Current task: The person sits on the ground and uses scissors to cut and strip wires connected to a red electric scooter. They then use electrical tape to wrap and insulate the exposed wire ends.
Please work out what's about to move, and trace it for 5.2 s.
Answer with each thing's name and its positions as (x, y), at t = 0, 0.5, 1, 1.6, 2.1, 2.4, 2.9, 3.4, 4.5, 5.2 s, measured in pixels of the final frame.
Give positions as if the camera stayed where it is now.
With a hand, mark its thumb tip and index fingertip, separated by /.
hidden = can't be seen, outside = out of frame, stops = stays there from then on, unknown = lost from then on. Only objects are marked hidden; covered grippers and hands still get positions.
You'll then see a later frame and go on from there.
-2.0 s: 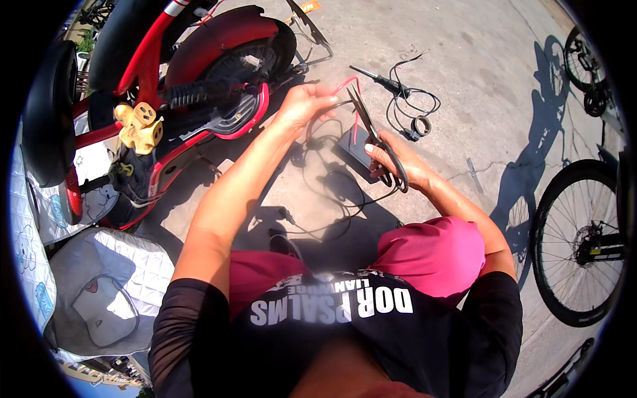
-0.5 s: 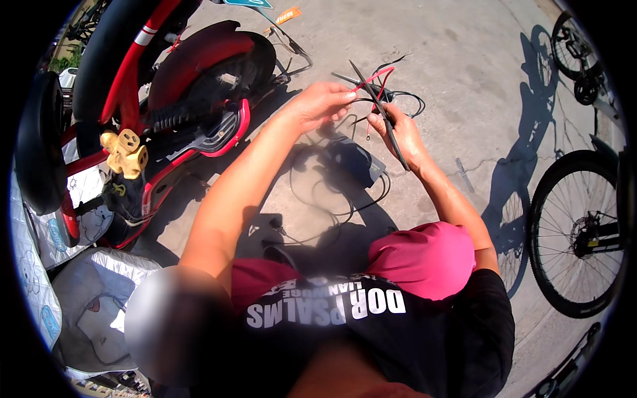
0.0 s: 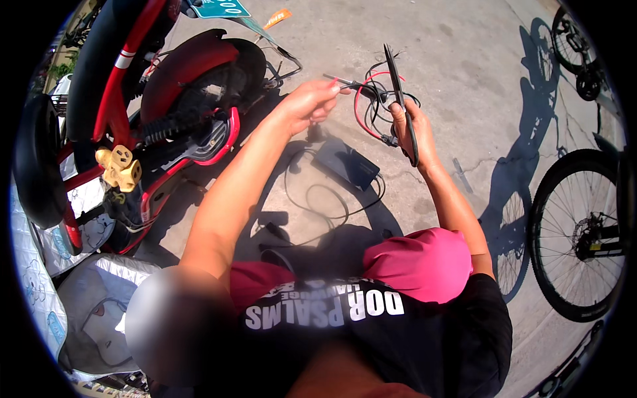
black-handled scissors: (402, 107) (368, 128) (367, 127) (383, 121) (353, 133) (358, 132) (356, 138) (358, 138) (360, 136) (354, 147)
black connector with long red and black wires: (362, 114) (372, 92) (366, 94) (354, 110) stops
black connector with short red and black wires: (318, 114) (318, 126) (319, 129) (308, 121) (309, 126) (311, 136) (318, 146) stops
left hand: (339, 91)/(346, 97) (332, 111)/(337, 114) (335, 107)/(339, 111) (320, 109)/(328, 101) (319, 117)/(324, 105) (316, 111)/(321, 107) (322, 122)/(328, 121) (328, 129)/(333, 129) (330, 127)/(338, 122) (327, 123)/(332, 132)
right hand: (390, 105)/(394, 112) (354, 133)/(358, 131) (354, 132)/(362, 126) (366, 132)/(378, 122) (341, 143)/(354, 134) (345, 144)/(360, 133) (343, 156)/(360, 133) (352, 152)/(360, 129) (353, 150)/(363, 127) (341, 159)/(344, 153)

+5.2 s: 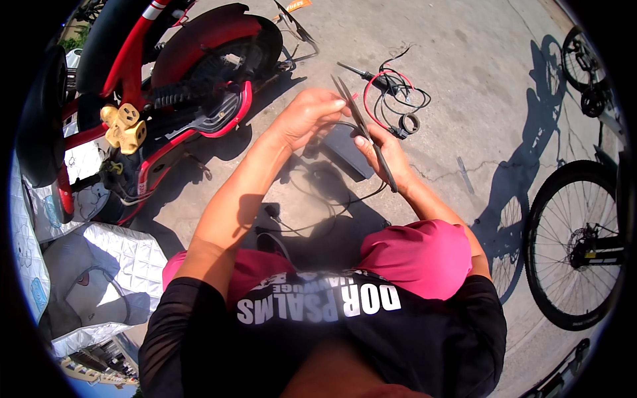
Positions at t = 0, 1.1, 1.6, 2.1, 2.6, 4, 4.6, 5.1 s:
black-handled scissors: (364, 131) (372, 126) (372, 129) (439, 143) (401, 172) stops
black connector with short red and black wires: (328, 124) (326, 124) (331, 121) (314, 114) (264, 81) (237, 79) (235, 72) (230, 77)
left hand: (343, 102)/(347, 112) (343, 100)/(339, 114) (347, 97)/(345, 108) (317, 70)/(323, 73) (251, 46)/(253, 46) (226, 48)/(230, 44) (228, 44)/(232, 43) (223, 47)/(228, 46)
right hand: (353, 140)/(355, 136) (357, 142)/(372, 116) (372, 129)/(357, 129) (432, 157)/(443, 154) (251, 23)/(228, 7) (235, 42)/(241, 39) (239, 35)/(241, 44) (242, 46)/(224, 40)

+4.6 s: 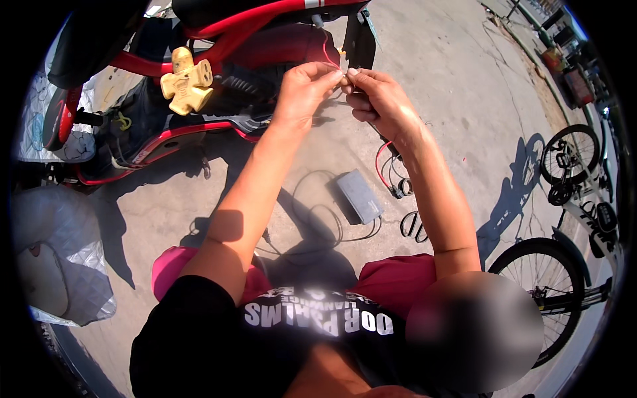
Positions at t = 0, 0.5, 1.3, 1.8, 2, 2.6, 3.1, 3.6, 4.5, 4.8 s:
right hand: (354, 71)/(351, 79) (356, 82)/(349, 69) (352, 73)/(349, 79) (356, 84)/(356, 71) (353, 82)/(357, 73) (355, 69)/(353, 76) (353, 82)/(356, 79) (355, 82)/(360, 70) (359, 84)/(359, 67) (353, 80)/(349, 84)

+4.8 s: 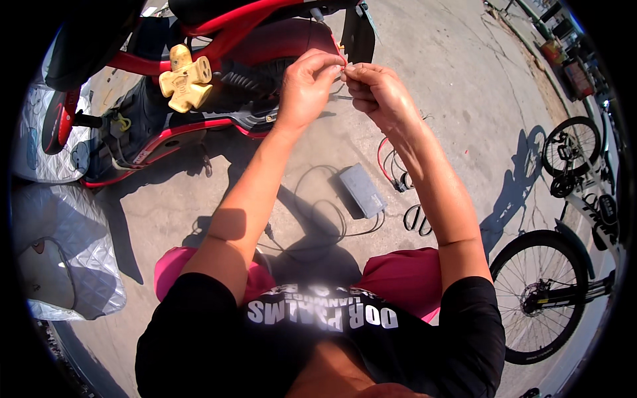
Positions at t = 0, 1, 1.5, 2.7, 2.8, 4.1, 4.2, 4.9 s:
black connector with short red and black wires: (332, 92) (330, 92) (329, 95) (326, 103) (326, 105) (328, 119) (331, 120) (321, 103)
scooter's red lead wire: (334, 42) (332, 41) (330, 40) (329, 45) (330, 45) (328, 61) (335, 66) (323, 56)
left hand: (337, 64)/(344, 63) (338, 64)/(343, 60) (338, 65)/(345, 60) (332, 75)/(342, 71) (332, 74)/(341, 71) (322, 67)/(333, 77) (324, 68)/(337, 77) (304, 70)/(321, 68)
right hand: (349, 72)/(346, 77) (350, 67)/(355, 71) (354, 72)/(360, 61) (335, 69)/(332, 70) (335, 69)/(332, 69) (344, 84)/(341, 81) (344, 85)/(341, 82) (414, 186)/(413, 179)

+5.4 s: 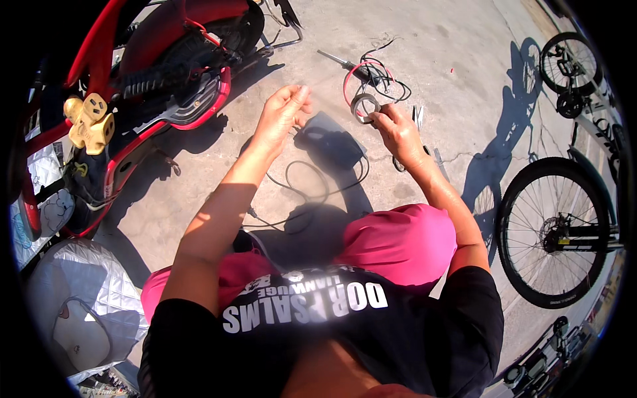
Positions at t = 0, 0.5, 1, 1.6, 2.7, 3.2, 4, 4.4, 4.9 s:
roll of black electrical tape: (365, 107) (348, 113) (346, 116) (346, 120) (319, 125) (313, 128) (315, 131) (310, 134) (302, 140)
left hand: (295, 85)/(304, 94) (342, 129)/(347, 117) (332, 134)/(337, 122) (350, 129)/(348, 127) (302, 124)/(319, 137) (316, 112)/(329, 127) (339, 126)/(305, 145) (320, 125)/(311, 139) (317, 144)/(302, 147)
right hand: (380, 124)/(373, 118) (370, 118)/(370, 113) (364, 119)/(364, 115) (352, 123)/(358, 116) (400, 99)/(395, 95) (396, 108)/(389, 94) (335, 135)/(312, 128) (332, 134)/(329, 120) (322, 168)/(318, 156)

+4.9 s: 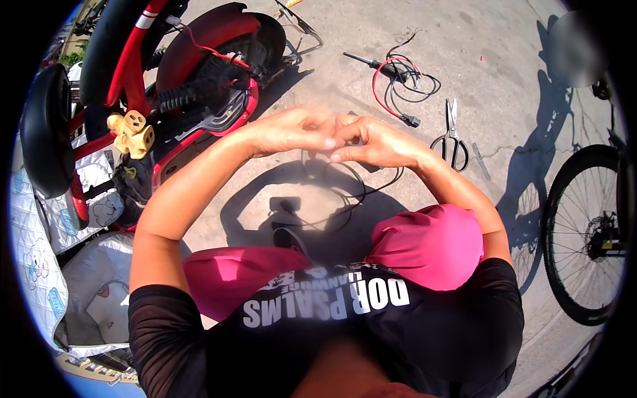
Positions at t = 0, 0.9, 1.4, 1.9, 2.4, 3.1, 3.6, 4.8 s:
roll of black electrical tape: (322, 139) (285, 254) (335, 106) hidden hidden (274, 122) stops
black connector with short red and black wires: (249, 69) (249, 69) (249, 69) (249, 69) (249, 69) (257, 80) (240, 101) (251, 69)
strip of black electrical tape: hidden (359, 245) (391, 110) (335, 103) (267, 114) (236, 39) (218, 66) (229, 66)
scooter's red lead wire: (200, 46) (200, 46) (200, 46) (200, 46) (213, 38) (227, 29) (219, 30) (221, 33)
left hand: (330, 142)/(319, 146) (288, 245)/(285, 245) (333, 103)/(329, 103) (329, 120)/(338, 119) (247, 101)/(259, 102) (237, 61)/(242, 56) (216, 75)/(223, 63) (228, 70)/(228, 64)
right hand: (338, 165)/(337, 153) (375, 253)/(390, 240) (372, 118)/(381, 114) (338, 128)/(349, 112) (272, 119)/(269, 108) (239, 34)/(243, 35) (227, 60)/(232, 61) (217, 66)/(229, 72)

